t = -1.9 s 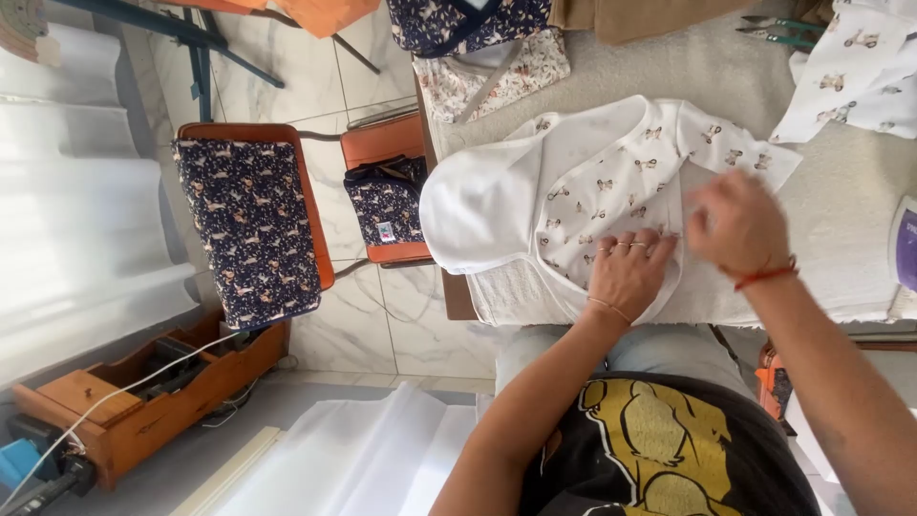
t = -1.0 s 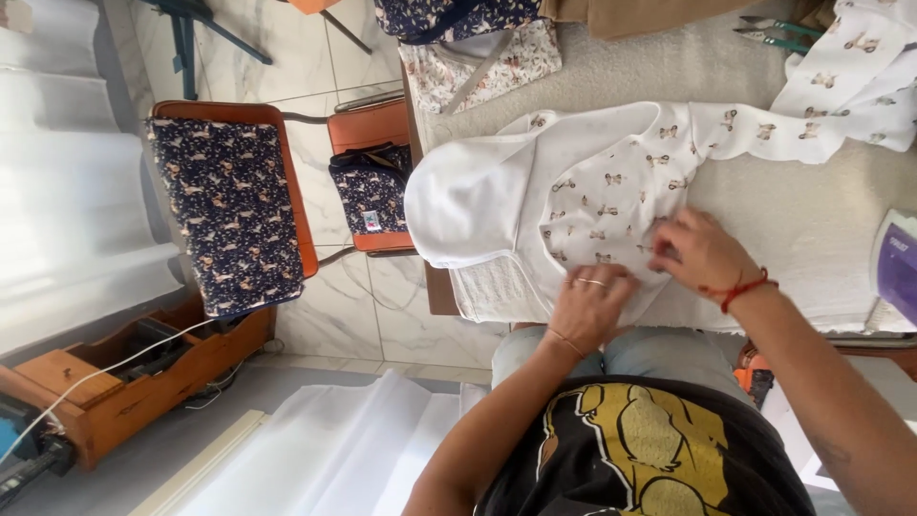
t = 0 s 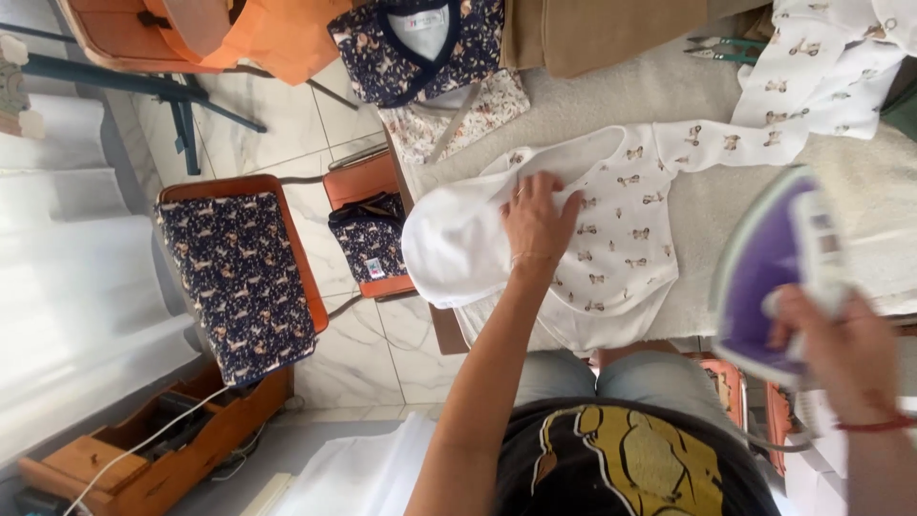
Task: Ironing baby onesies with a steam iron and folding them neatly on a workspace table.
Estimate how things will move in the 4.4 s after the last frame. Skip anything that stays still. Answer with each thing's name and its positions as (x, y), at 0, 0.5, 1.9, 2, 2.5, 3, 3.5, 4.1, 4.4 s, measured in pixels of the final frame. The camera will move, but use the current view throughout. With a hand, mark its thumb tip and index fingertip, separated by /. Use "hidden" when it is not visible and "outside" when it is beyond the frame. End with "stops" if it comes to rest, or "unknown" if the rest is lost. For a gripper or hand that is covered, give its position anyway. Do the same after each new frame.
white onesie with small brown motifs: (609, 234) (573, 246) (619, 226) (624, 225) (541, 232) (609, 225) (548, 221) (587, 234) (596, 235)
purple and white steam iron: (781, 272) (614, 193) (532, 217) (542, 205) (588, 232) (544, 249) (588, 245) (767, 274) (865, 201)
left hand: (577, 197)/(557, 190) (609, 120)/(600, 121) (504, 226)/(500, 227) (497, 225)/(494, 227) (477, 255)/(475, 259) (480, 270)/(477, 273) (487, 270)/(484, 273) (438, 273)/(423, 260) (523, 281)/(517, 283)
right hand: (769, 291)/(780, 334) (606, 205)/(618, 234) (545, 209)/(547, 229) (556, 186)/(557, 206) (584, 237)/(610, 250) (545, 246)/(561, 262) (588, 229)/(602, 250) (760, 298)/(784, 267) (864, 245)/(883, 244)

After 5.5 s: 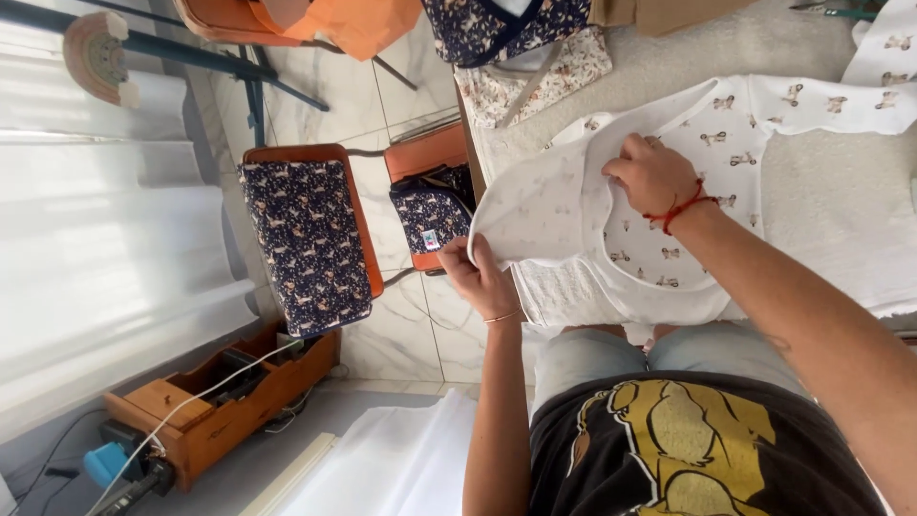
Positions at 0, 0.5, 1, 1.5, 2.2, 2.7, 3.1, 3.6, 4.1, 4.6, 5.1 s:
white onesie with small brown motifs: (652, 229) (666, 197) (681, 198) (672, 206) (663, 206) (669, 205) (671, 199) (670, 201) (677, 201) (699, 220) (709, 220)
left hand: (473, 237)/(468, 243) (655, 252)/(639, 217) (759, 270)/(742, 206) (577, 257)/(594, 261) (645, 314)/(636, 302) (646, 298)/(632, 295) (649, 294)/(636, 291) (651, 293)/(638, 288) (679, 261)/(663, 253) (712, 158)/(711, 170) (750, 151)/(739, 148)
right hand: (619, 177)/(615, 176) (865, 149)/(840, 150) (851, 178)/(814, 131) (731, 208)/(743, 197) (676, 325)/(674, 305) (671, 299)/(676, 293) (672, 298)/(686, 285) (674, 300)/(680, 289) (733, 222)/(744, 221) (773, 168)/(773, 156) (775, 152)/(764, 150)

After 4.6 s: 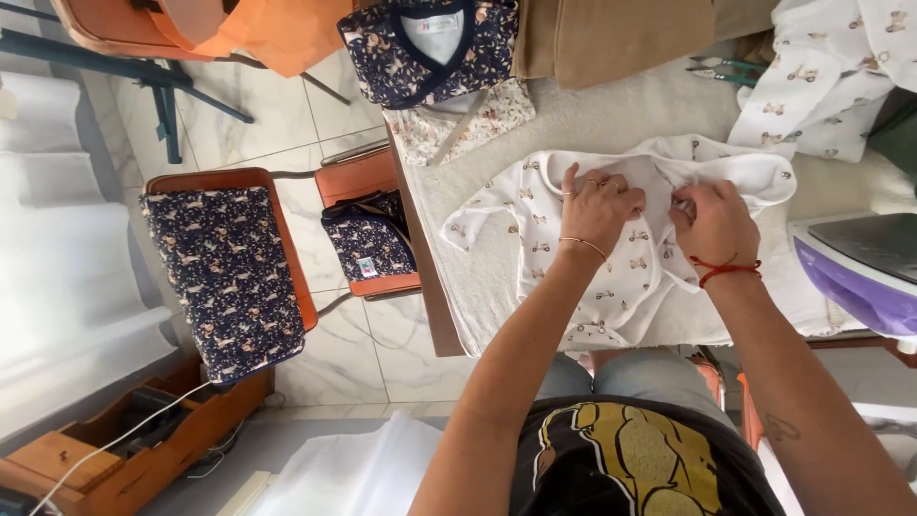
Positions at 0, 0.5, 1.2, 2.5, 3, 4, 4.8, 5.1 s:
white onesie with small brown motifs: (619, 258) (628, 259) (649, 257) (596, 231) (561, 225) (582, 230) stops
left hand: (628, 203)/(627, 214) (658, 199)/(649, 196) (667, 199)/(655, 190) (520, 159)/(505, 148) (606, 261)/(592, 254) (574, 255)/(578, 266) (572, 246)/(544, 249) (545, 246)/(523, 250)
right hand: (678, 212)/(677, 202) (679, 198)/(670, 196) (683, 198)/(669, 196) (759, 179)/(756, 175) (594, 174)/(588, 166) (664, 250)/(660, 252) (669, 287)/(663, 280) (677, 280)/(664, 272)

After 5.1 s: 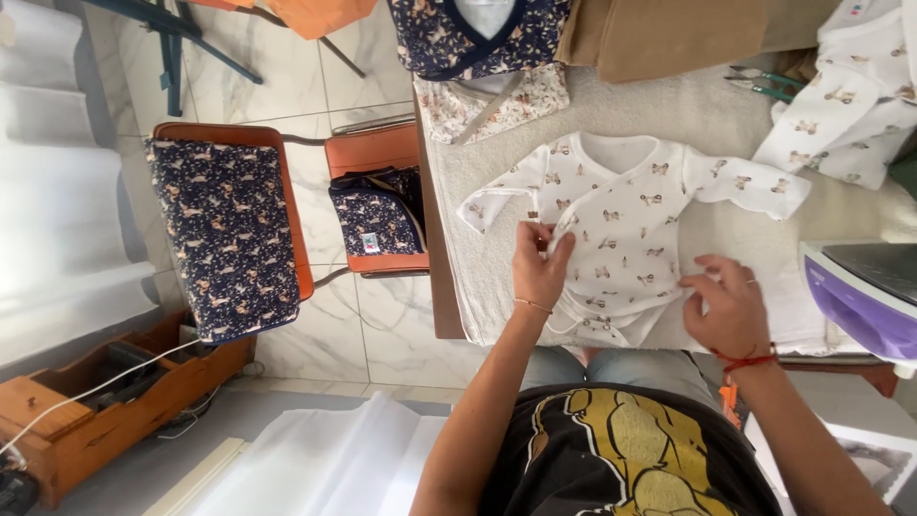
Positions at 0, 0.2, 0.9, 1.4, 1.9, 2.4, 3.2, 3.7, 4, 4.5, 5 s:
white onesie with small brown motifs: (616, 232) (613, 233) (602, 249) (596, 252) (587, 255) (619, 231) (600, 240) (609, 245) (583, 237) (567, 261) (570, 249)
left hand: (574, 238)/(551, 241) (576, 246)/(563, 253) (559, 256)/(544, 260) (543, 221)/(541, 217) (541, 224)/(533, 211) (537, 222)/(530, 212) (515, 189)/(514, 181) (370, 268)/(365, 264) (404, 326)/(405, 327) (486, 340)/(496, 341) (542, 336)/(540, 328)
right hand: (695, 287)/(684, 278) (698, 179)/(706, 165) (560, 212)/(555, 202) (555, 211)/(557, 212) (551, 214)/(556, 215) (550, 192)/(553, 193) (742, 181)/(763, 172) unknown

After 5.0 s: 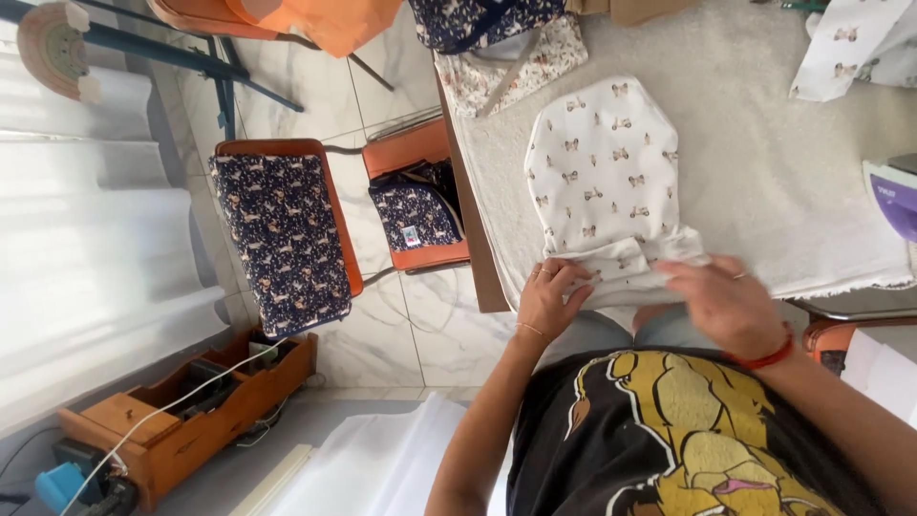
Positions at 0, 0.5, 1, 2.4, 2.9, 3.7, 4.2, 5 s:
white onesie with small brown motifs: (605, 186) (601, 179) (600, 180) (608, 222) (606, 227) (597, 217) (602, 193) (595, 185)
left hand: (586, 281)/(583, 273) (587, 274)/(580, 274) (598, 296)/(582, 241) (527, 195)/(555, 173) (522, 198)/(525, 197) (539, 289)/(574, 256) (531, 189)/(532, 198) (600, 210)/(569, 160)
right hand: (680, 288)/(664, 283) (690, 275)/(657, 275) (650, 287)/(642, 226) (677, 172)/(653, 168) (675, 167)/(663, 171) (676, 257)/(639, 242) (661, 166)/(663, 172) (619, 178)/(634, 126)

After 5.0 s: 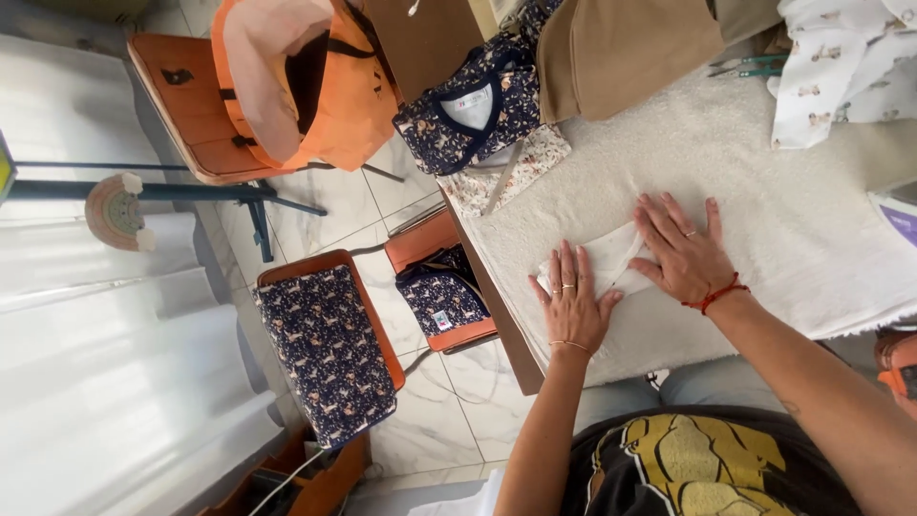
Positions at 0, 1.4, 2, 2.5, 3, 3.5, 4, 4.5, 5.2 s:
white onesie with small brown motifs: (609, 262) (543, 206) (422, 27) (481, 35) stops
cream onesie with green floral print: hidden hidden hidden (890, 486) (890, 486) (890, 486) outside outside (713, 265)
left hand: (619, 292)/(579, 250) (447, 239)/(457, 223) (516, 306)/(524, 299) (738, 390)/(736, 382) (826, 507)/(819, 497) (802, 489)/(790, 479) outside outside/(832, 494) (595, 351)/(626, 349)
right hand: (630, 261)/(631, 213) (573, 175)/(584, 155) outside (818, 425)/(799, 415) (739, 467)/(746, 459) (792, 468)/(800, 441) outside outside (782, 387)/(750, 382)

